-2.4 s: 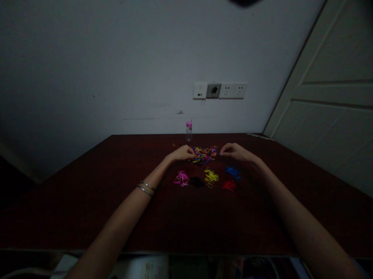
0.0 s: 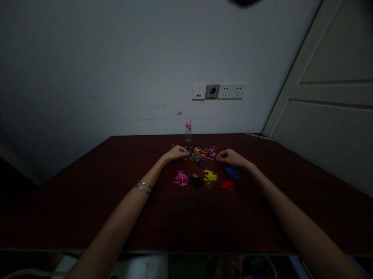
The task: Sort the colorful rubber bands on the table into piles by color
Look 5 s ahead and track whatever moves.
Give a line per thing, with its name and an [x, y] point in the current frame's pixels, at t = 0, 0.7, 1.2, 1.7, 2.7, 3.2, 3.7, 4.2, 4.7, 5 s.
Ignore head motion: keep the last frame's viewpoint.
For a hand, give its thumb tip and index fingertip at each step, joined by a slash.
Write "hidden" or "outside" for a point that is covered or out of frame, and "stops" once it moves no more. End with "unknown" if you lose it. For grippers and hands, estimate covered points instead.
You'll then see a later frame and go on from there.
yellow rubber band: [195, 176] [194, 176] [204, 169] hidden hidden hidden hidden hidden hidden hidden
left hand: [188, 155]/[189, 157] [192, 176]/[193, 175] [201, 168]/[202, 169] [183, 150]/[182, 155] [182, 152]/[183, 155] [194, 163]/[197, 163] [193, 164]/[196, 166] [196, 158]/[193, 163] [185, 152]/[184, 157] [185, 152]/[184, 157]
right hand: [218, 160]/[216, 161] [211, 162]/[209, 163] [213, 160]/[210, 161] [203, 166]/[201, 166] [203, 169]/[200, 172] [207, 162]/[205, 164] [209, 160]/[208, 161] [208, 162]/[205, 163] [207, 164]/[202, 163] [206, 163]/[202, 163]

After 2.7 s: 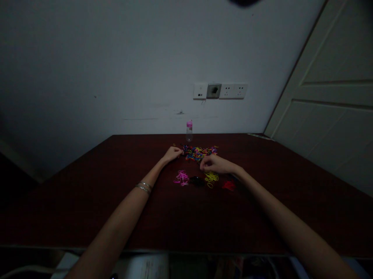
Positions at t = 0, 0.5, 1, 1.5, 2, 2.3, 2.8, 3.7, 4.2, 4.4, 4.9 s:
blue rubber band: hidden hidden hidden hidden hidden hidden [204, 160] [228, 167] hidden hidden hidden
left hand: [183, 151]/[183, 155] [195, 162]/[198, 163] [194, 164]/[197, 166] [197, 158]/[194, 163] [186, 151]/[185, 156] [186, 152]/[185, 157] [185, 152]/[185, 156] [184, 153]/[184, 154] [185, 156]/[184, 158] [185, 157]/[184, 159] [186, 160]/[185, 159]
right hand: [204, 169]/[201, 172] [208, 162]/[206, 164] [210, 160]/[209, 161] [209, 162]/[206, 163] [207, 164]/[202, 163] [207, 163]/[203, 162] [206, 161]/[205, 163] [231, 166]/[230, 167] [227, 152]/[228, 157] stops

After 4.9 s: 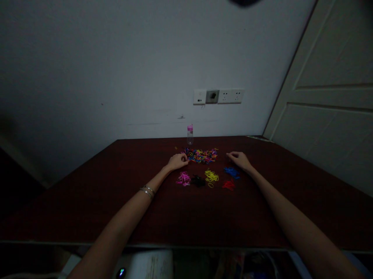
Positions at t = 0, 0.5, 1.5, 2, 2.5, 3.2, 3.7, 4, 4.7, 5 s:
red rubber band: hidden [187, 160] [218, 166] hidden hidden hidden hidden hidden hidden hidden
yellow rubber band: hidden hidden hidden hidden hidden hidden [215, 158] [211, 169] hidden hidden
left hand: [188, 162]/[186, 161] [186, 159]/[185, 161] [216, 167]/[218, 166] unknown
right hand: [227, 154]/[229, 159] [228, 154]/[228, 159] [227, 155]/[227, 159] [227, 156]/[226, 159] [216, 161]/[214, 160] [217, 158]/[216, 159] [216, 159]/[216, 160] [213, 170]/[213, 171] [218, 164]/[216, 164] [218, 164]/[216, 163]

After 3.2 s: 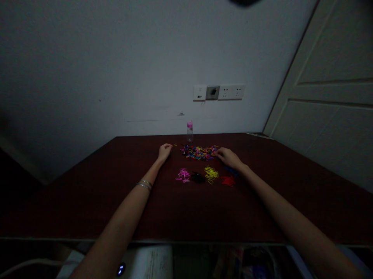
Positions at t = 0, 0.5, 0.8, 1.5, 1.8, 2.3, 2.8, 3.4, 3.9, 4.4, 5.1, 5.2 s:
yellow rubber band: hidden [214, 155] [211, 166] hidden hidden hidden hidden hidden hidden hidden hidden hidden
right hand: [216, 155]/[215, 155] [216, 156]/[215, 157] [212, 166]/[212, 167] [217, 160]/[216, 160] [217, 160]/[216, 160] [217, 160]/[216, 160] [211, 159]/[208, 159] [206, 161]/[205, 161] [205, 159]/[206, 160] [206, 158]/[206, 160] [206, 159]/[205, 161] [209, 156]/[209, 158]

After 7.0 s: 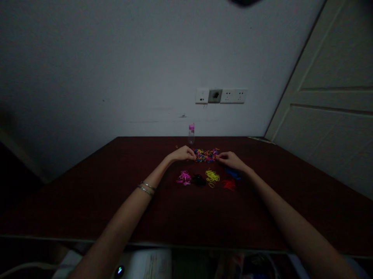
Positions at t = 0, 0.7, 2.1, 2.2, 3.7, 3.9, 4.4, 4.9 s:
blue rubber band: hidden hidden [221, 162] [219, 161] [229, 165] [230, 168] hidden hidden
left hand: [195, 159]/[195, 160] [196, 162]/[194, 164] [188, 155]/[188, 160] [188, 155]/[187, 160] [197, 160]/[196, 162] [195, 161]/[194, 162] [194, 162]/[193, 161] [191, 162]/[192, 163]
right hand: [218, 159]/[216, 161] [215, 162]/[212, 162] [223, 161]/[223, 163] [222, 161]/[223, 162] [231, 164]/[231, 167] [234, 167]/[233, 169] [231, 162]/[230, 164] [230, 162]/[230, 163]

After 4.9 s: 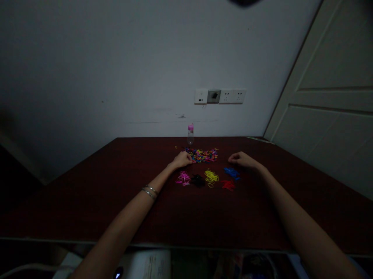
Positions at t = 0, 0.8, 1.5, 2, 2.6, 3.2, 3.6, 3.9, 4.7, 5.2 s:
pink rubber band: [192, 162] [186, 167] hidden hidden hidden hidden hidden hidden hidden hidden
blue rubber band: hidden hidden hidden [209, 161] [222, 162] [229, 166] hidden hidden hidden hidden
black rubber band: hidden hidden hidden hidden hidden hidden hidden [183, 158] [195, 173] hidden
left hand: [191, 163]/[192, 163] [185, 167]/[185, 167] [178, 148]/[179, 152] [177, 148]/[179, 152] [178, 148]/[180, 153] [183, 152]/[183, 155] [184, 159]/[184, 158] [183, 159]/[183, 159] [193, 171]/[194, 172] [190, 150]/[188, 156]
right hand: [230, 162]/[229, 163] [229, 162]/[229, 163] [210, 164]/[210, 162] [210, 162]/[210, 162] [223, 161]/[223, 163] [231, 166]/[230, 167] [231, 162]/[231, 163] [231, 161]/[231, 162] [231, 162]/[230, 163] [230, 161]/[228, 162]

